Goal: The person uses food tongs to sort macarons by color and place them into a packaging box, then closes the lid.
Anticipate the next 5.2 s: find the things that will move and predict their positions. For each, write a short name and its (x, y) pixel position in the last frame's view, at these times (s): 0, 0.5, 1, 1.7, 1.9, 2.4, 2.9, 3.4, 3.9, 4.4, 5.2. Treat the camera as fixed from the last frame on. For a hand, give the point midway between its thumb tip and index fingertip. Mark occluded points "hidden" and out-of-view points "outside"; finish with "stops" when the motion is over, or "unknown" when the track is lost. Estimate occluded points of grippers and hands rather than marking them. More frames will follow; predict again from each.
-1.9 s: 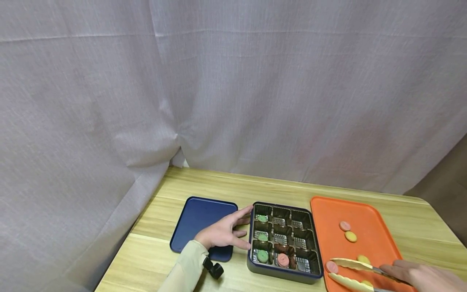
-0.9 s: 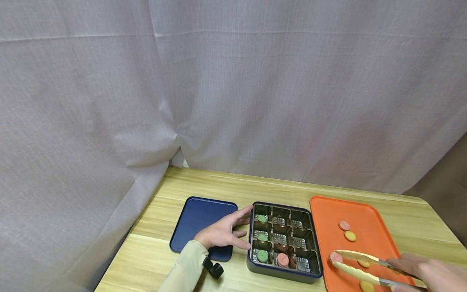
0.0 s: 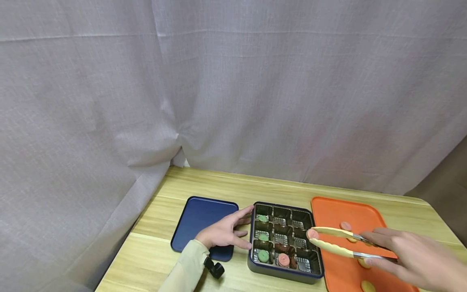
yellow-tipped metal tongs: (352, 254) (326, 247) (320, 245) (319, 245) (324, 245) (348, 243) (367, 244) (375, 242) (374, 241) (372, 239) (370, 241)
pink macaron: (312, 234) (291, 232) (286, 232) (282, 240) stops
right hand: (366, 249) (339, 239) (332, 238) (332, 237) (338, 238) (363, 238) (383, 239) (392, 240) (390, 238) stops

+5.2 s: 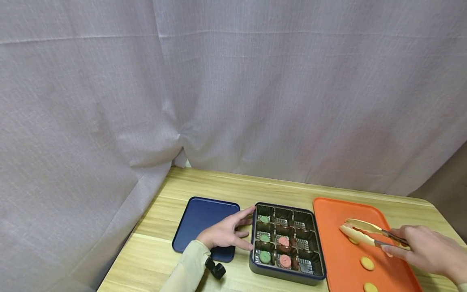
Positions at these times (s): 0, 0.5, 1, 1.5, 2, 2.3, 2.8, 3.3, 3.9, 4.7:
yellow-tipped metal tongs: (373, 243) (373, 242) (372, 242) (363, 235) (345, 226) (325, 223) (309, 226) (308, 227) (320, 226) (371, 244)
pink macaron: (347, 225) (347, 226) (345, 225) (335, 218) (316, 210) (297, 208) (283, 214) (281, 222) stops
right hand: (391, 240) (390, 239) (390, 239) (380, 233) (359, 223) (339, 219) (322, 221) (323, 220) (335, 220) (389, 240)

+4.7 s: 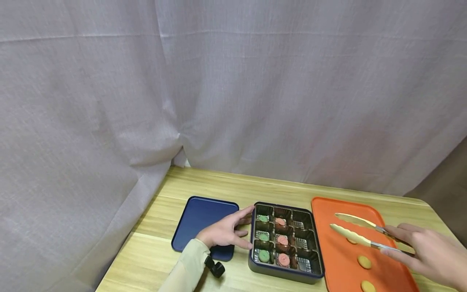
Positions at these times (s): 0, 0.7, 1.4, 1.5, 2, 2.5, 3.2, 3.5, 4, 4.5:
yellow-tipped metal tongs: (369, 243) (385, 257) (383, 257) (383, 257) (382, 256) (380, 255) (367, 251) (357, 258) (349, 272) (347, 278)
yellow macaron: (352, 238) (352, 238) (352, 237) (352, 237) (350, 237) (348, 237) (333, 232) (320, 238) (310, 251) (308, 258)
right hand: (386, 239) (403, 252) (400, 255) (400, 255) (399, 253) (398, 253) (384, 248) (374, 255) (363, 265) (360, 269)

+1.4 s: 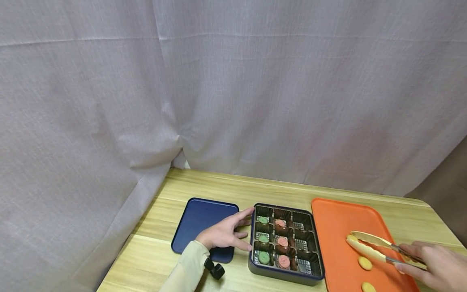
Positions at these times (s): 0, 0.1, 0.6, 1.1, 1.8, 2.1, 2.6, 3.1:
yellow-tipped metal tongs: (384, 258) (383, 258) (383, 257) (381, 256) (368, 252) (357, 260) (349, 273) (347, 280)
yellow macaron: (352, 238) (352, 239) (351, 239) (348, 238) (333, 233) (320, 239) (310, 253) (308, 260)
right hand: (400, 256) (400, 256) (399, 254) (398, 254) (384, 250) (374, 256) (363, 267) (360, 271)

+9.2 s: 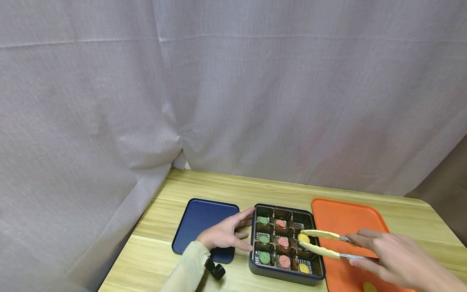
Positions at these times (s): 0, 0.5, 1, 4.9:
yellow-tipped metal tongs: (338, 255) (338, 255) (352, 258) hidden
right hand: (352, 248) (352, 248) (368, 252) unknown

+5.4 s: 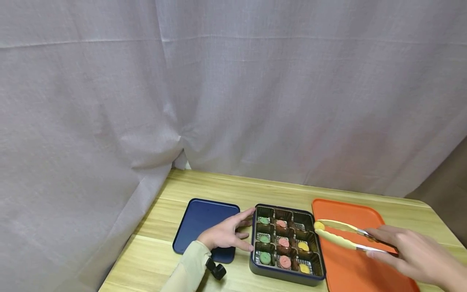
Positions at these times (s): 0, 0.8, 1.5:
yellow-tipped metal tongs: (355, 246) (334, 234) (334, 234)
yellow macaron: (320, 226) (304, 218) (300, 227)
right hand: (369, 242) (348, 229) (348, 229)

